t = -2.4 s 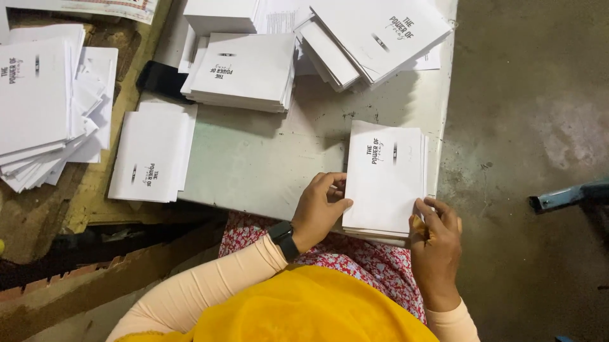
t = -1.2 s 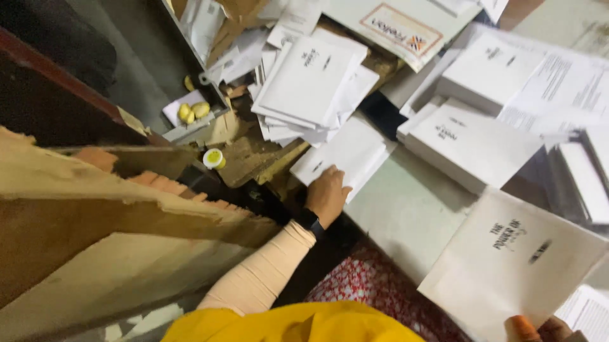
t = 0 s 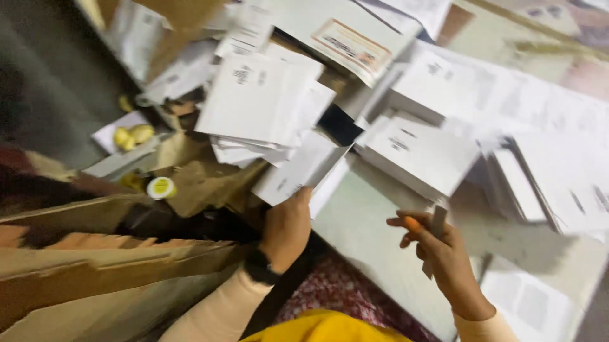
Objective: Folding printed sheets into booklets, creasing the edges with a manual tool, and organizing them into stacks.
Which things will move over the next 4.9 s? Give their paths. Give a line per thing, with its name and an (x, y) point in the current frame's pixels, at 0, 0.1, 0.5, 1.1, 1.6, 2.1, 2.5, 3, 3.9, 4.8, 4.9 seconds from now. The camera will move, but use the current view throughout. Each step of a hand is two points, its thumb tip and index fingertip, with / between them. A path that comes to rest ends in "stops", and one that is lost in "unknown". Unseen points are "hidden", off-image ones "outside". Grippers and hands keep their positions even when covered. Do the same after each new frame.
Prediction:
flat metal creasing tool: (435, 237) (459, 270) (505, 324) outside outside outside outside outside (538, 337) outside outside
folded title sheet: (319, 171) (358, 189) (521, 338) outside outside outside outside outside (537, 311) (547, 318) (545, 316)
folded sheet with umbrella picture: (523, 302) (523, 302) (523, 302) (523, 302) (523, 302) (523, 302) (523, 302) hidden hidden (387, 241) (383, 239)
left hand: (302, 202)/(311, 196) (325, 211)/(332, 199) (437, 287)/(469, 302) (476, 313)/(482, 307) (471, 327)/(475, 312) (468, 327)/(474, 313) (469, 319)/(467, 301) (501, 329)/(492, 316) (470, 303)/(471, 285) (356, 238)/(357, 215) (355, 240)/(361, 217)
right hand: (407, 222)/(397, 215) (445, 237)/(419, 239) (555, 327)/(475, 310) outside outside outside outside outside (494, 321)/(519, 306) outside outside

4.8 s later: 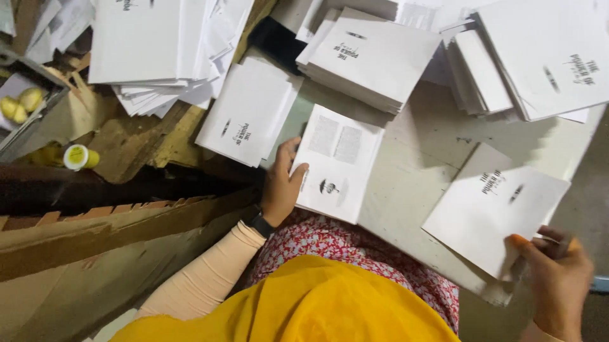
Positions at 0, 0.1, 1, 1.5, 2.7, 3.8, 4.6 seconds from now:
flat metal creasing tool: (550, 241) (550, 242) (565, 239) (427, 216) (372, 238) (498, 209) (489, 206)
folded title sheet: (495, 210) (494, 208) (507, 205) stops
folded sheet with umbrella picture: (338, 163) (332, 162) (326, 157) (337, 143) (407, 179) (440, 189) (441, 187)
left hand: (307, 167)/(303, 142) (306, 170)/(304, 144) (298, 195)/(313, 164) (303, 187)/(303, 175) (379, 196)/(369, 185) (394, 225)/(414, 209) (400, 241)/(424, 235)
right hand: (513, 238)/(535, 230) (513, 236)/(536, 231) (516, 238)/(545, 245) (405, 210)/(410, 203) (382, 232)/(375, 204) (446, 217)/(473, 208) (445, 218)/(467, 215)

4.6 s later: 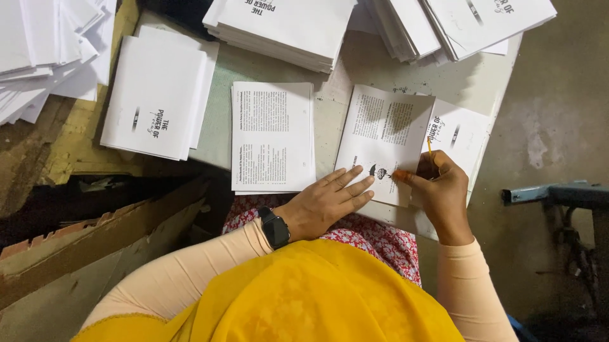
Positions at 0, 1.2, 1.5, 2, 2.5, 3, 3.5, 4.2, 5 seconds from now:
flat metal creasing tool: (430, 154) (446, 191) (440, 176) (434, 175) (426, 171) (404, 175) (334, 190) (337, 130) (331, 191)
folded sheet with umbrella picture: (383, 143) (376, 145) (380, 146) (381, 146) (381, 145) (377, 146) (379, 141) (373, 143) (368, 154)
left hand: (352, 207)/(374, 196) (353, 213)/(370, 194) (356, 212)/(371, 195) (356, 212)/(371, 195) (357, 213)/(371, 195) (355, 212)/(368, 196) (355, 209)/(351, 211) (363, 204)/(354, 208) (353, 219)/(351, 214)
right hand: (391, 174)/(411, 167) (412, 199)/(415, 191) (403, 189)/(415, 184) (394, 189)/(414, 183) (386, 194)/(414, 177) (390, 188)/(402, 166) (346, 183)/(332, 159) (350, 123)/(335, 113) (337, 196)/(324, 188)

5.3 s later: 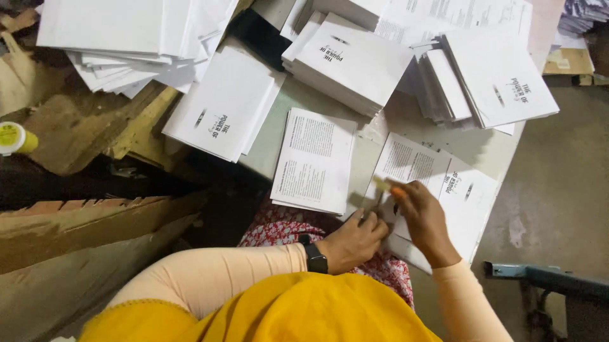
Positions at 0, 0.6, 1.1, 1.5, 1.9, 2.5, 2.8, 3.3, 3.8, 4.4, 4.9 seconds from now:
flat metal creasing tool: (383, 185) (400, 131) (429, 164) (455, 193) (486, 229) (522, 266) (526, 248) (488, 232) (352, 176) (349, 171) (375, 169)
folded title sheet: (463, 204) (463, 204) (463, 204) (463, 204) (461, 211) (489, 228) (472, 212) (450, 211) stops
folded sheet with umbrella picture: (407, 185) (400, 185) (404, 185) (404, 186) (414, 191) (408, 178) (423, 194) hidden hidden hidden hidden
bundle of folded text pages: (314, 161) (314, 161) (314, 161) (314, 161) (314, 161) (314, 161) (314, 161) (317, 155) (317, 157) (317, 155) (350, 157)
left hand: (375, 238)/(378, 229) (382, 227)/(384, 218) (376, 173)/(376, 174) (374, 167)/(375, 169) (383, 208)/(391, 157) (385, 192)/(381, 170) (415, 212)/(413, 186) (350, 195)/(356, 178) (271, 187)/(264, 175) (286, 188)/(276, 181) (327, 210)/(329, 198)
right hand: (392, 188)/(388, 187) (406, 135)/(416, 138) (391, 177)/(389, 177) (364, 232)/(365, 224) (483, 231)/(492, 236) (493, 256)/(503, 259) (484, 244)/(491, 236) (455, 233)/(489, 241) (335, 188)/(343, 187) (330, 189)/(335, 184) (345, 168)/(346, 168)

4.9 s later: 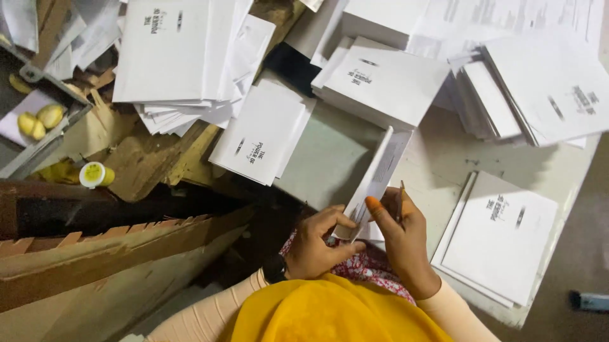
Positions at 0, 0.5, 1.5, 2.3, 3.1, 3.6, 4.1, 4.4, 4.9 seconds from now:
flat metal creasing tool: (401, 198) (403, 226) (416, 221) hidden (451, 281) (577, 298) (595, 311) (608, 320) (546, 268)
folded title sheet: (501, 237) (501, 237) (501, 237) (501, 237) (501, 237) (531, 245) (561, 288) (539, 256) (478, 228)
bundle of folded text pages: (377, 182) (381, 192) (382, 194) (374, 191) (363, 205) (448, 251) (416, 225) (411, 223) hidden
left hand: (352, 240)/(352, 228) (359, 229)/(348, 201) (386, 255)/(377, 214) (381, 241)/(362, 200) (353, 207)/(355, 189) (432, 245)/(443, 235) (406, 226)/(415, 211) (406, 214)/(411, 208) (433, 229)/(440, 210)
right hand: (367, 198)/(370, 196) (391, 221)/(397, 188) (394, 218)/(381, 200) (385, 229)/(402, 190) (438, 293)/(465, 257) (531, 285)/(544, 298) (573, 322)/(587, 333) (554, 302)/(568, 294) (493, 255)/(507, 237)

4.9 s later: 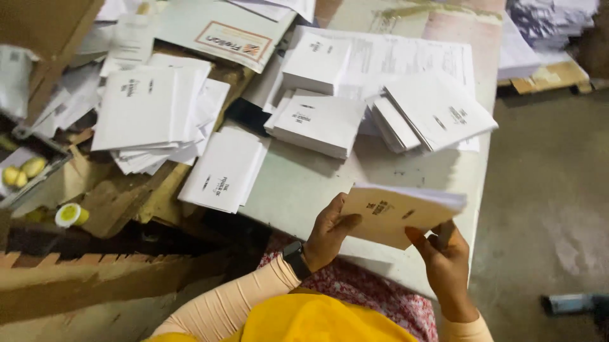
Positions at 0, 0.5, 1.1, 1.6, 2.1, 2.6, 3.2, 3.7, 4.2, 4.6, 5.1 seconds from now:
flat metal creasing tool: (445, 234) (409, 233) (394, 224) (365, 137) (348, 102) (350, 102) (506, 138) (475, 153) (482, 160) (524, 146) (502, 146)
folded title sheet: (398, 215) (376, 211) (335, 176) (308, 116) (300, 112) (300, 111) (309, 113) stops
left hand: (359, 216)/(364, 202) (347, 212)/(339, 206) (318, 188)/(316, 180) (292, 141)/(287, 139) (280, 182)/(278, 175) (284, 184)/(283, 175) (326, 181)/(328, 176) (336, 204)/(340, 202) (339, 211)/(344, 209) (381, 178)/(391, 172) (410, 159)/(416, 144)
right hand: (409, 231)/(418, 217) (381, 227)/(396, 220) (362, 226)/(368, 217) (340, 138)/(350, 143) (330, 120)/(334, 120) (329, 116)/(338, 111) (475, 131)/(472, 136) (457, 132)/(454, 134) (455, 143)/(470, 153) (490, 129)/(504, 140) (480, 125)/(489, 136)

